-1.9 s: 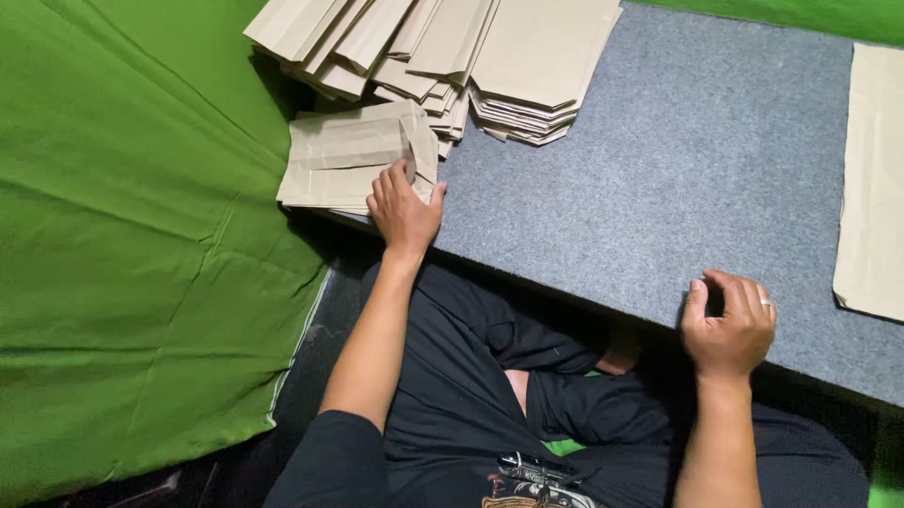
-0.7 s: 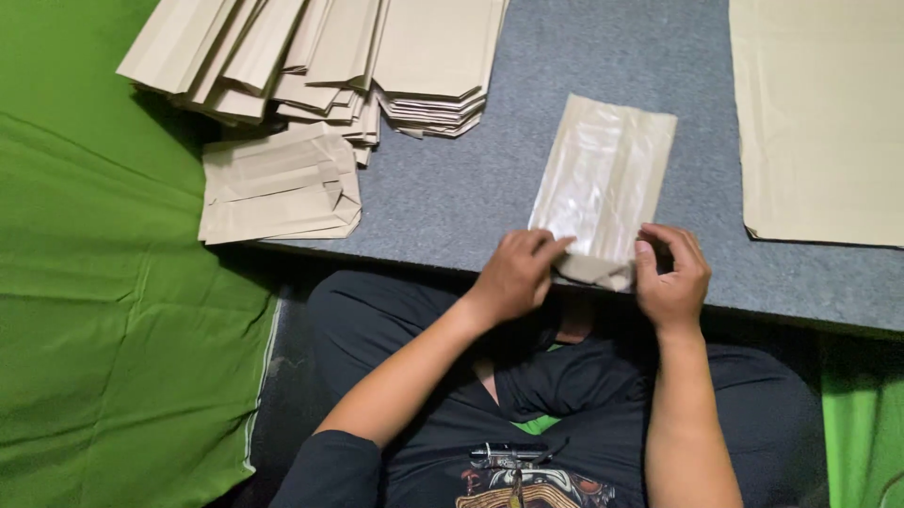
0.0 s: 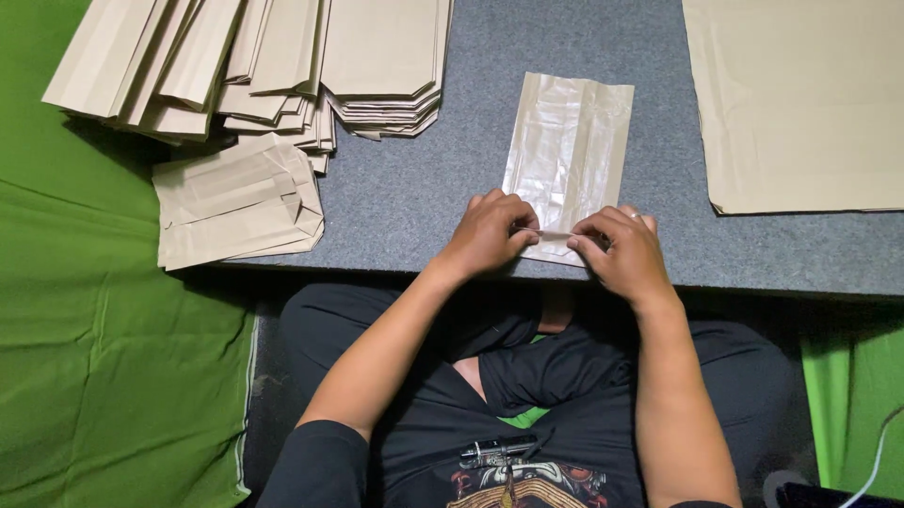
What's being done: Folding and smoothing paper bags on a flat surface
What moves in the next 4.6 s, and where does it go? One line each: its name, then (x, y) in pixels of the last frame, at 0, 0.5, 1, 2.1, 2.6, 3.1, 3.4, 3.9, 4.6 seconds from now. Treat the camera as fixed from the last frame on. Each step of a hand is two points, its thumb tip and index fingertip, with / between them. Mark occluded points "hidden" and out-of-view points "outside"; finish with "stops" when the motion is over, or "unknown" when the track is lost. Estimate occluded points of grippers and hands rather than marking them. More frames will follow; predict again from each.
left hand: (538, 240)/(533, 231) (539, 257)/(542, 225) (549, 235)/(545, 223) (533, 247)/(528, 239) (526, 251)/(527, 249) (526, 273)/(528, 251) (576, 319)/(575, 255) (570, 311)/(573, 255) (565, 310)/(578, 256)
right hand: (571, 243)/(574, 236) (570, 255)/(565, 229) (577, 244)/(593, 241) (572, 251)/(574, 246) (585, 257)/(576, 256) (583, 278)/(571, 260) (581, 278)/(568, 258) (604, 275)/(589, 265) (586, 244)/(579, 217)

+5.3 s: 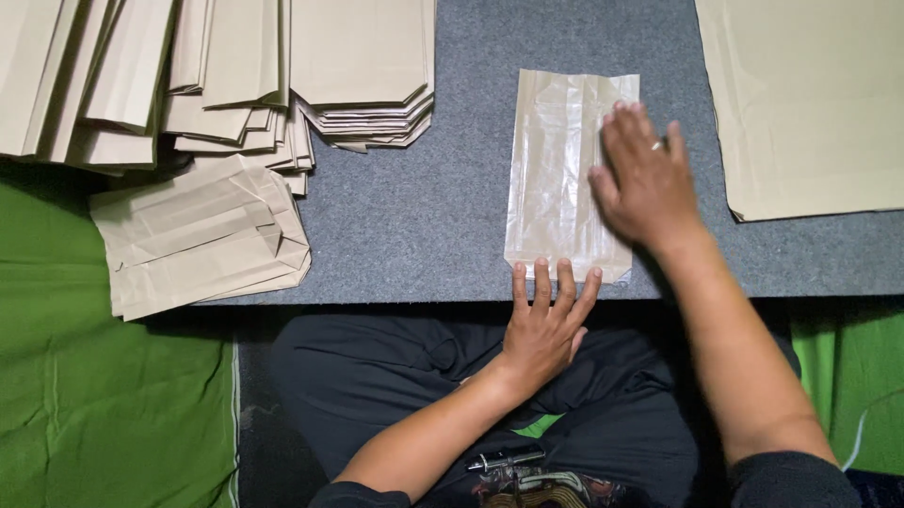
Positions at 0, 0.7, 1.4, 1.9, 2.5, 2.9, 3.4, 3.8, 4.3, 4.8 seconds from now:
glossy brown paper bag: (572, 174) (570, 173) (570, 173) (599, 195) (630, 226) (579, 243) (574, 239) (573, 240) (567, 242) (565, 242)
left hand: (578, 329)/(599, 274) (571, 311)/(596, 273) (574, 313)/(596, 275) (570, 313)/(591, 293) (485, 236)/(473, 235) (475, 228)/(475, 223) (536, 284)/(490, 218) (511, 264)/(490, 210) (479, 238)/(469, 190) (470, 217)/(462, 200)
right hand: (590, 173)/(602, 123) (535, 150)/(568, 94) (483, 171)/(506, 110) (579, 119)/(594, 56) (823, 180)/(801, 146) (807, 178)/(764, 150) (792, 173)/(750, 152) (724, 165)/(726, 153) (642, 213)/(661, 172) (652, 205)/(666, 173)

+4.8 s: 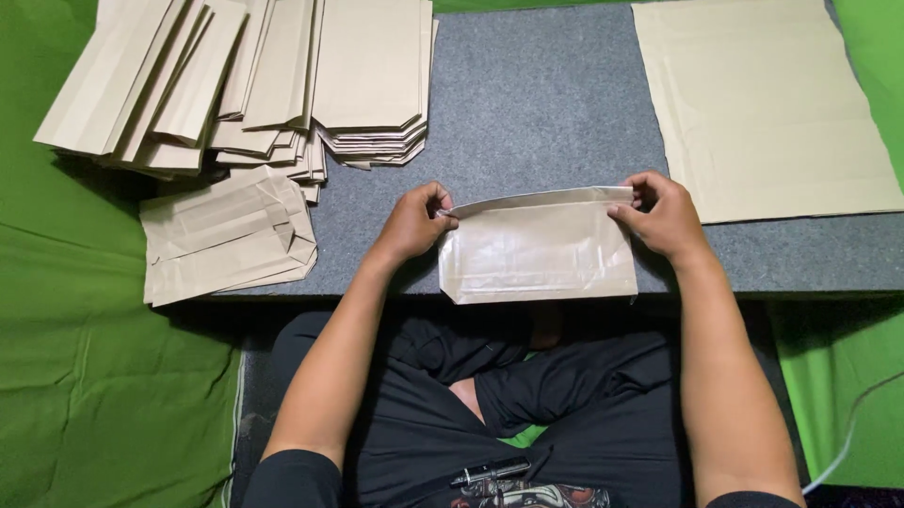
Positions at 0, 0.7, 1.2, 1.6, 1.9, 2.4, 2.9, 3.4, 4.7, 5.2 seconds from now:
glossy brown paper bag: (538, 247) (543, 251) (556, 238) (558, 237) (551, 223) (540, 229) (534, 233) (532, 228) (535, 227) (534, 221)
left hand: (454, 224)/(448, 209) (445, 232)/(449, 225) (458, 233)/(454, 222) (461, 240)/(455, 225) (453, 225)/(449, 215) (464, 303)/(458, 254) (459, 286)/(459, 282) (451, 281)/(457, 277) (446, 255)/(441, 253) (439, 244)/(440, 243)
right hand: (613, 215)/(623, 187) (620, 204)/(623, 207) (631, 191)/(647, 193) (629, 192)/(647, 193) (630, 189)/(659, 164) (627, 232)/(629, 223) (613, 298)/(613, 259) (600, 277)/(586, 264) (630, 235)/(618, 228) (634, 229)/(616, 217)

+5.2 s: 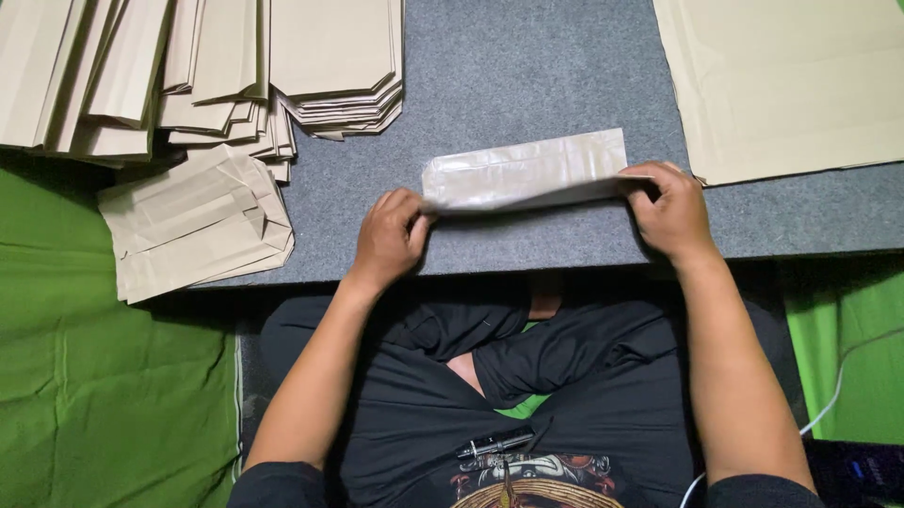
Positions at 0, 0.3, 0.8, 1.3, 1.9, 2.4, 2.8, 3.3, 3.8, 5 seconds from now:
glossy brown paper bag: (527, 188) (525, 184) (534, 200) (535, 199) (527, 201) (532, 201) (533, 202) (533, 205) (529, 203) (531, 144)
left hand: (424, 219)/(425, 217) (425, 214)/(425, 214) (430, 213)/(437, 192) (508, 237)/(469, 177) (509, 236)/(467, 175) (497, 236)/(460, 175) (456, 214)/(430, 168) (430, 201)/(434, 196) (429, 208)/(424, 200) (397, 172)/(398, 170)
right hand: (638, 191)/(617, 179) (635, 185)/(617, 179) (647, 162)/(639, 151) (504, 222)/(539, 160) (531, 194)/(584, 132) (525, 204)/(556, 145) (532, 198)/(581, 131) (551, 178)/(600, 121) (597, 160)/(646, 115) (662, 138)/(669, 125)

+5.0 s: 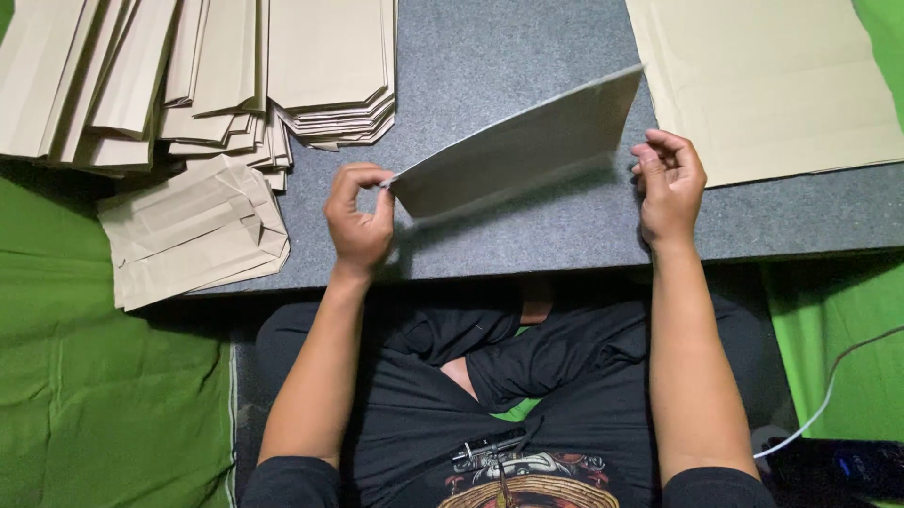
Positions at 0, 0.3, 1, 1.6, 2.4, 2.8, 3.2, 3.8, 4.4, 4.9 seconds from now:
glossy brown paper bag: (517, 152) (520, 176) (509, 182) (495, 213) (496, 210) (508, 194) stops
left hand: (390, 180)/(391, 178) (421, 218)/(428, 219) (465, 277)/(451, 221) (419, 272)/(426, 262) (403, 261)/(413, 245) (410, 257)/(419, 224) (477, 262)/(446, 204) (478, 264)/(446, 205) (480, 260)/(444, 205) (505, 213)/(472, 166)
right hand: (642, 147)/(647, 134) (645, 151)/(650, 138) (613, 168)/(613, 157) (565, 278)/(565, 230) (594, 228)/(575, 225) (641, 203)/(626, 176) (533, 241)/(552, 194) (453, 225)/(465, 172) (496, 197)/(527, 144) (502, 191)/(527, 145)

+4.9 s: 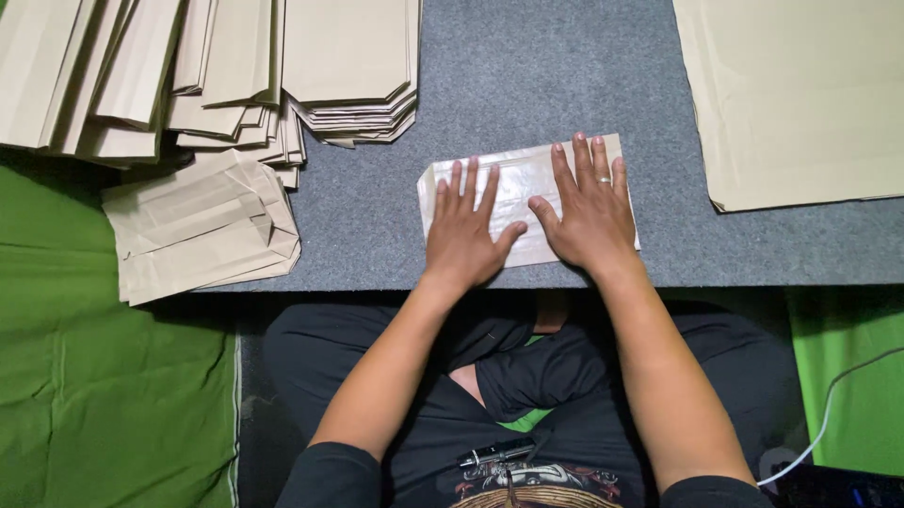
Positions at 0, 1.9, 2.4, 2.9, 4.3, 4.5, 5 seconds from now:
left hand: (528, 223)/(495, 170) (503, 229)/(460, 173) (498, 230)/(457, 173) (496, 231)/(459, 174) (489, 235)/(454, 176) (467, 225)/(436, 170) (443, 218)/(420, 180)

